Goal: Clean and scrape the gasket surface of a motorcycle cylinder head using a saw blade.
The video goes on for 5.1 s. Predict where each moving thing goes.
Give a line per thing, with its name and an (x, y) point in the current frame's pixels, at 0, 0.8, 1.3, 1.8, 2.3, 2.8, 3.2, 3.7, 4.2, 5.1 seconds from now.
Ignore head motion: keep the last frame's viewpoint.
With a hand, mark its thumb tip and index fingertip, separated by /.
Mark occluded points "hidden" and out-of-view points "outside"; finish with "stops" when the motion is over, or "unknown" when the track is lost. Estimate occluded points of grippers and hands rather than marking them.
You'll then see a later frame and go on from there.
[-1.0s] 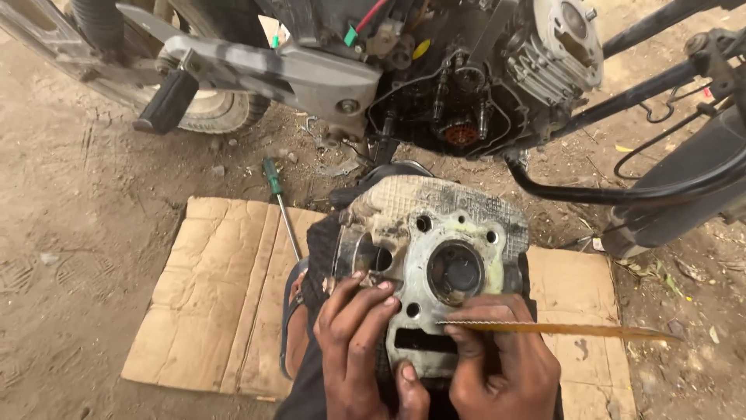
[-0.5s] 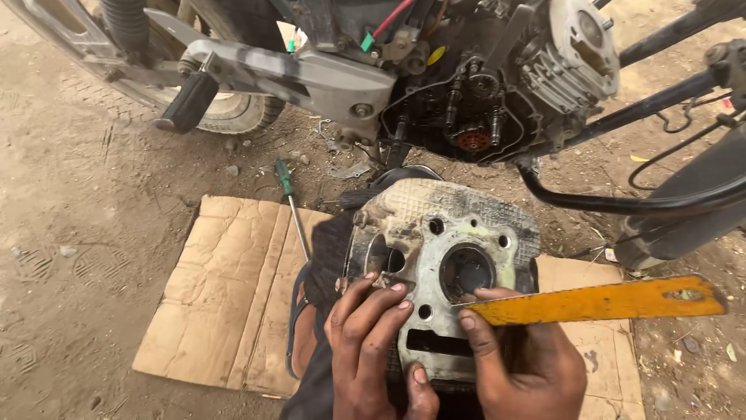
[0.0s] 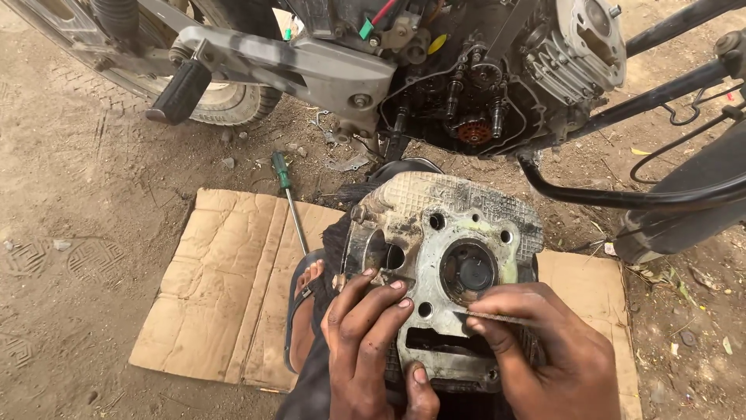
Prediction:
yellow saw blade: (530, 323) (641, 288) (642, 298) (629, 305) (603, 259) (619, 282) (630, 289) (629, 292) (637, 298) (634, 316)
metal motorcycle cylinder head: (443, 274) (444, 275) (460, 268) (455, 268) (448, 265) (445, 266) (442, 263) (440, 261) (449, 265) (454, 274)
left hand: (417, 359)/(405, 301) (418, 361)/(408, 304) (432, 346)/(417, 303) (422, 342)/(409, 299) (421, 340)/(411, 299) (423, 336)/(409, 300) (427, 338)/(411, 300) (420, 336)/(406, 297) (432, 339)/(412, 299) (426, 340)/(404, 301)
right hand: (484, 318)/(487, 303) (524, 311)/(532, 289) (520, 316)/(525, 301) (518, 313)/(523, 304) (500, 315)/(506, 301) (510, 305)/(516, 294) (507, 302)/(513, 291) (508, 303)/(517, 293) (516, 306)/(522, 299) (517, 306)/(525, 304)

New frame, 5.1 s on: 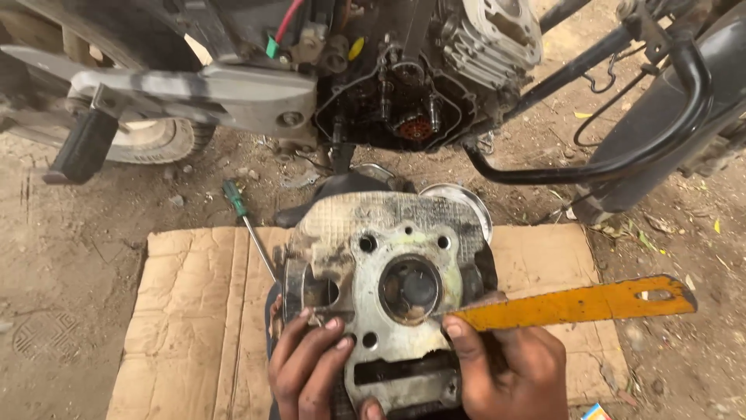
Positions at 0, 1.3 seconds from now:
yellow saw blade: (565, 306) (581, 337)
left hand: (365, 375)/(341, 336) (374, 379)/(376, 364)
right hand: (456, 316)/(465, 312) (468, 305)/(472, 308)

